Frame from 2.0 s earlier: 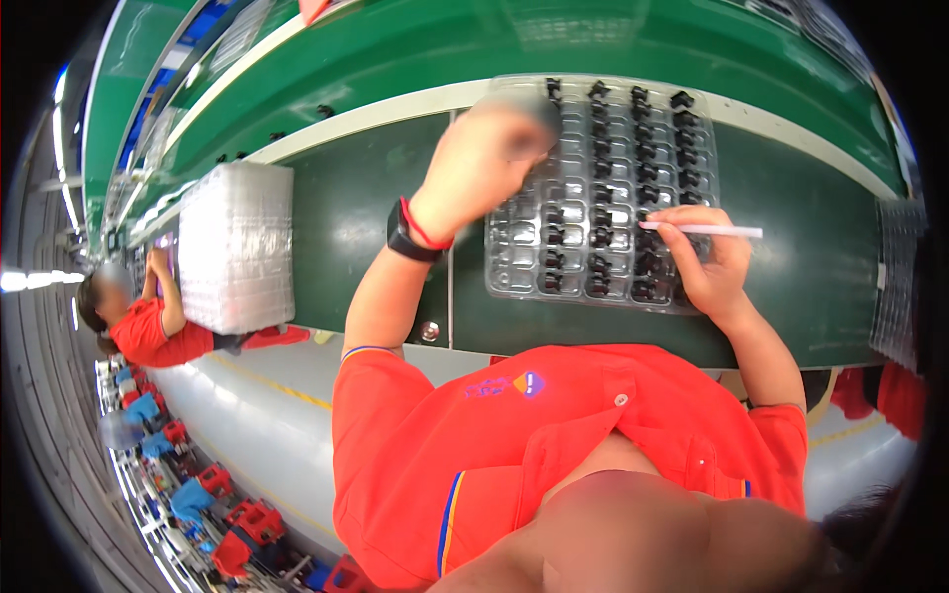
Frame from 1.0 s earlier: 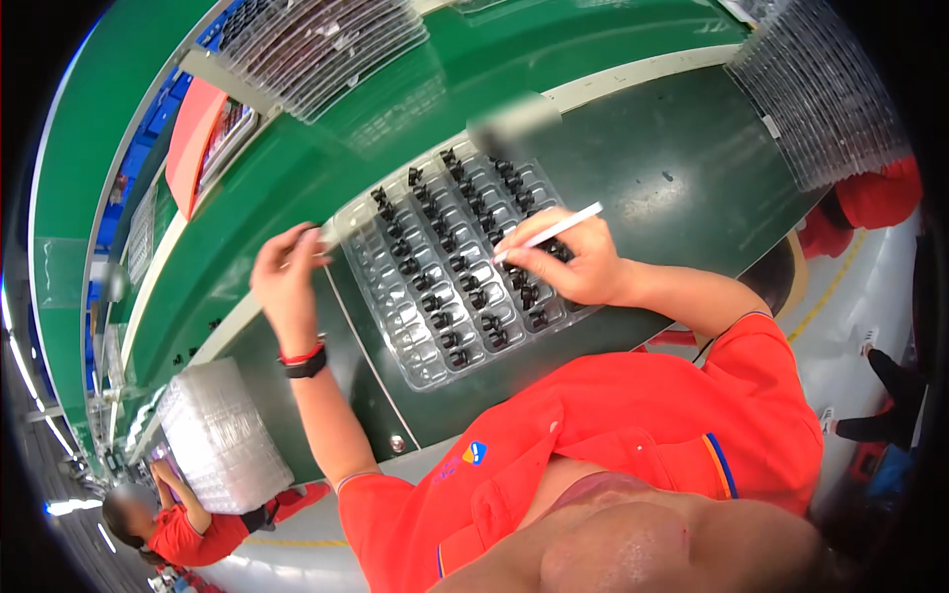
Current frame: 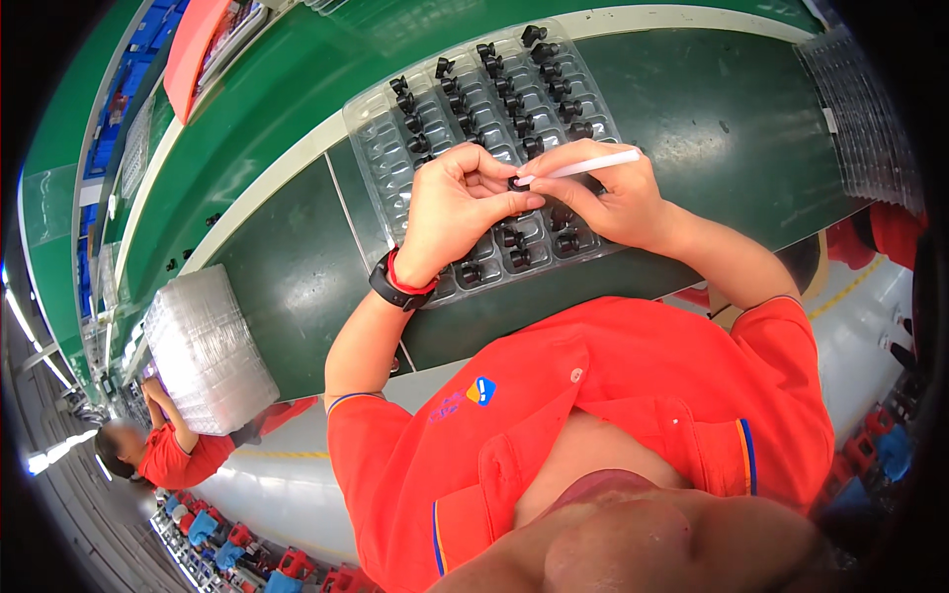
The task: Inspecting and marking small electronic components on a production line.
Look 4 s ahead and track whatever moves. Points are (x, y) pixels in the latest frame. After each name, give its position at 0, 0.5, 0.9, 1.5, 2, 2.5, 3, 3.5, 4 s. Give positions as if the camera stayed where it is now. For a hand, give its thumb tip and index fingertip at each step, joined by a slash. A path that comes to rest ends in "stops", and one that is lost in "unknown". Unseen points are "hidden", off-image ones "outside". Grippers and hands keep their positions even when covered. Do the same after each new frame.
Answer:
white marking pen: (578, 168) (575, 174) (607, 160) (580, 170) (590, 165) (613, 154) (604, 159) (577, 171) (573, 177)
small black component: (517, 184) (518, 186) (425, 138) (353, 111) stops
small black component: (214, 219) (214, 219) (214, 219) (214, 219) (237, 178) (274, 127) (511, 180) (518, 187) (517, 188)
left hand: (524, 193)/(511, 176) (530, 194)/(515, 178) (449, 150)/(421, 132) (357, 116)/(353, 103) (237, 176)/(214, 175) (283, 121)/(279, 122) (521, 189)/(510, 167) (530, 199)/(509, 186) (533, 198)/(513, 190)
right hand: (545, 183)/(537, 172) (541, 184)/(534, 175) (564, 171)/(562, 162) (546, 187)/(542, 181) (554, 178)/(552, 172) (577, 164)/(571, 159) (567, 166)/(562, 154) (541, 186)/(532, 178) (540, 186)/(529, 178)

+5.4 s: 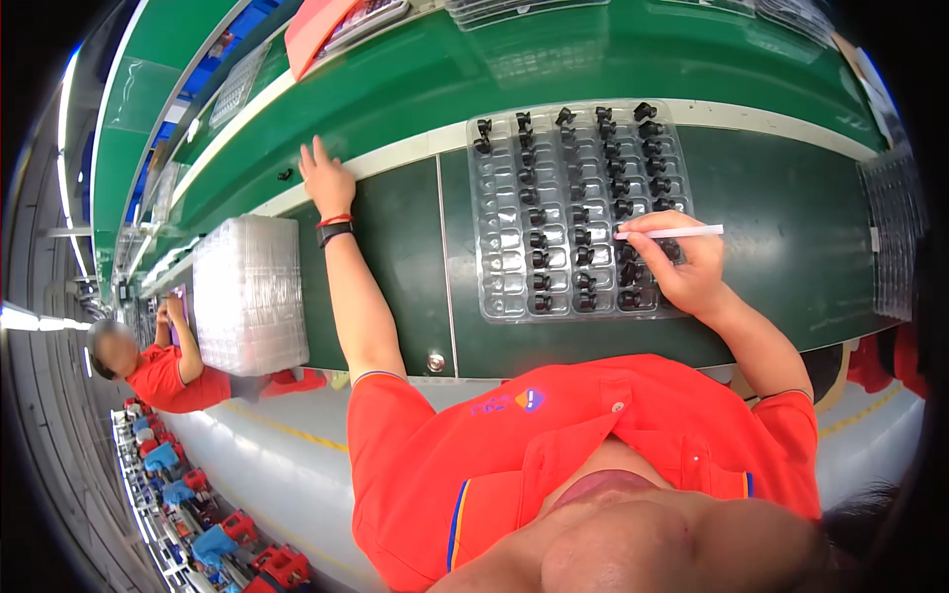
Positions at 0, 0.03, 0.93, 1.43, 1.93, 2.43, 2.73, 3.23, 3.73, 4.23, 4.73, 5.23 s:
white marking pen: (670, 233) (669, 233) (671, 237) (654, 241) (651, 248) (681, 240) (669, 237) (674, 238) (671, 237) (693, 241) (660, 240) (657, 242)
small black component: hidden hidden (600, 234) (602, 235) (601, 238) (571, 187) (479, 151) (491, 160) stops
small black component: (285, 173) (285, 173) (285, 173) (285, 173) (285, 173) (285, 173) (285, 173) (285, 173) (345, 145) (587, 203) (600, 223) (610, 239)
left hand: (337, 158)/(317, 137) (335, 158)/(318, 140) (602, 246)/(601, 224) (602, 248)/(598, 228) (604, 248)/(599, 233) (565, 203)/(561, 178) (482, 162)/(485, 139) (451, 135)/(442, 116) (346, 146)/(339, 132) (575, 212)/(574, 187) unknown
right hand: (639, 236)/(637, 231) (640, 236)/(638, 231) (640, 237)/(633, 228) (624, 241)/(619, 231) (621, 244)/(617, 233) (645, 239)/(641, 232) (638, 241)/(633, 237) (643, 241)/(639, 233) (640, 241)/(636, 236) (655, 239)/(654, 228) (629, 244)/(626, 234) (626, 245)/(624, 235)

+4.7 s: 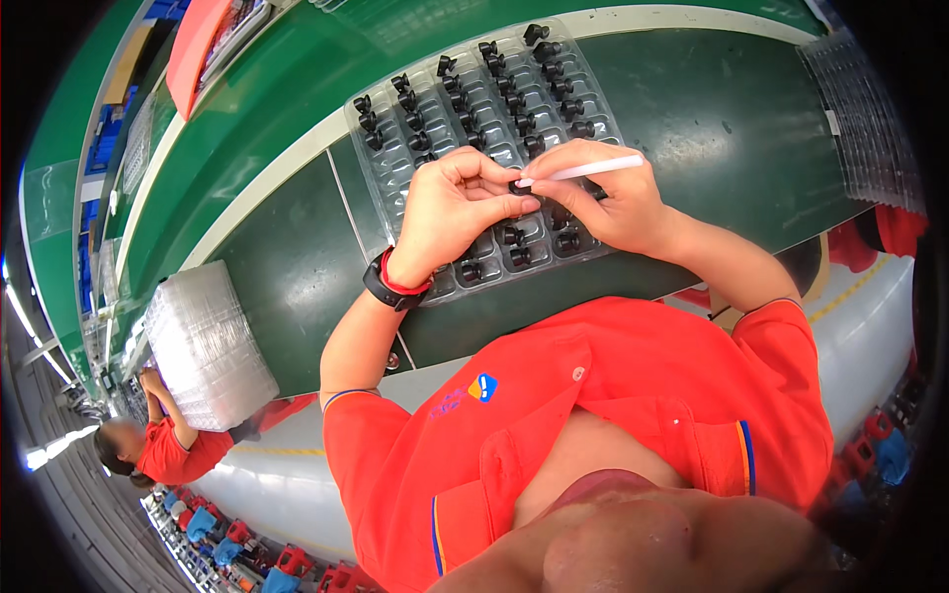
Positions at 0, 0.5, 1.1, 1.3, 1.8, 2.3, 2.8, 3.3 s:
white marking pen: (580, 170) (577, 173) (615, 158) (603, 162) (587, 167) (633, 82) (617, 35) (627, 10)
small black component: (495, 176) (517, 187) (457, 155) (320, 149) (367, 161) (378, 166) stops
right hand: (545, 184)/(538, 175) (543, 186)/(536, 176) (568, 170)/(562, 165) (566, 173)/(561, 167) (553, 179)/(549, 174) (601, 93)/(595, 86) (596, 34)/(590, 38) (608, 9)/(605, 14)

